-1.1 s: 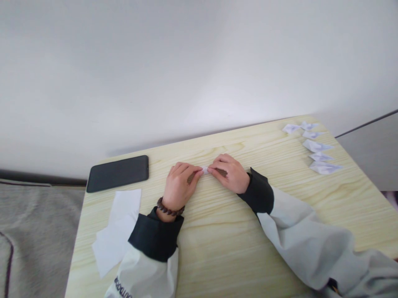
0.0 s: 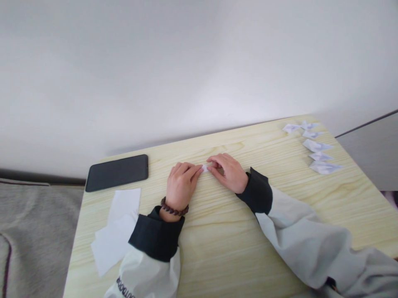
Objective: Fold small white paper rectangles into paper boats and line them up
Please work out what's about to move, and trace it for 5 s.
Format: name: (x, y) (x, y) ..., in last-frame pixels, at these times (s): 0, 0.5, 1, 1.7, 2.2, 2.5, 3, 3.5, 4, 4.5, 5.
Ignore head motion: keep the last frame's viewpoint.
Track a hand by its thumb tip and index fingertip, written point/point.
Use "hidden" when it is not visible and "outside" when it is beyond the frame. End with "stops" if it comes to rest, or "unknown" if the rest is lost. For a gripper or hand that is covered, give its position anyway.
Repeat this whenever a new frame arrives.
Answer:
right hand: (209, 168)/(207, 164) (208, 168)/(209, 168) (208, 169)/(205, 167) (209, 172)/(205, 172) (210, 172)/(206, 173) (210, 172)/(207, 173) (212, 166)/(209, 165) (211, 168)/(208, 169) (209, 174)/(207, 175) (209, 171)/(210, 172) (206, 174)/(208, 177)

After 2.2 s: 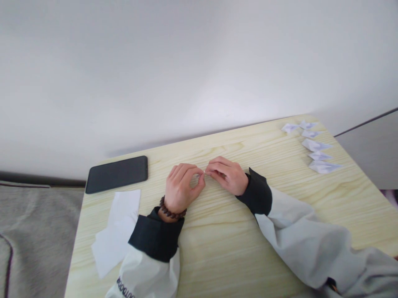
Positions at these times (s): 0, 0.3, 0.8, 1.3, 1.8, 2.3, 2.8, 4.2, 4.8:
right hand: (209, 173)/(205, 174) (209, 173)/(206, 174) (211, 167)/(208, 166) (211, 169)/(207, 170) (209, 175)/(206, 175) stops

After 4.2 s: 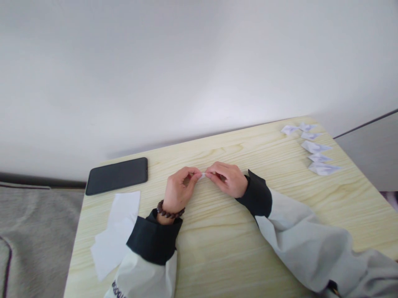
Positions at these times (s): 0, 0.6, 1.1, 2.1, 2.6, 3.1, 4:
left hand: (200, 174)/(201, 176) (202, 176)/(203, 176) (202, 176)/(204, 174) (199, 175)/(199, 165) (202, 175)/(203, 168) (205, 178)/(206, 168) (208, 178)/(206, 171)
right hand: (208, 176)/(206, 178) (209, 175)/(208, 177) (209, 173)/(207, 171) (206, 177)/(205, 170) (207, 178)/(213, 174) (208, 174)/(208, 174) (210, 178)/(213, 185)

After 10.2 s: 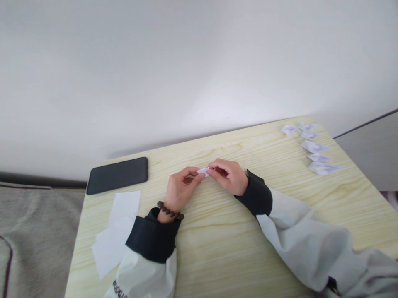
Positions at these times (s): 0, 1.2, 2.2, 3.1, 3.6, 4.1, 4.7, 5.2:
small folded white paper: (204, 171) (204, 170) (212, 181) (211, 180) (210, 174) (214, 176) (211, 180) (212, 180)
left hand: (205, 176)/(203, 174) (206, 172)/(205, 169) (211, 179)/(208, 174) (213, 180)/(210, 177) (212, 181)/(209, 177) (211, 180)/(209, 178) (208, 180)/(211, 174) (210, 181)/(211, 178)
right hand: (208, 172)/(208, 174) (209, 168)/(208, 169) (214, 178)/(215, 180) (213, 180)/(214, 180) (213, 182)/(211, 173) (214, 181)/(211, 177) (212, 179)/(210, 177) (213, 178)/(211, 178)

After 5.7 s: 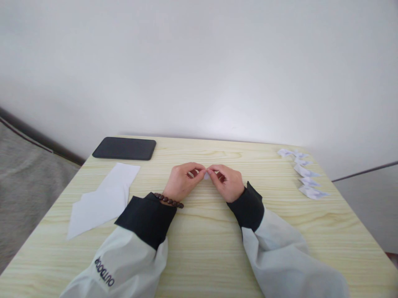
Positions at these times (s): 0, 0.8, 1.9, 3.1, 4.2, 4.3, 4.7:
right hand: (210, 171)/(207, 173) (211, 169)/(209, 171) (215, 167)/(213, 166) (210, 171)/(218, 169) (212, 171)/(212, 171) (210, 173)/(210, 171) (210, 172)/(208, 169)

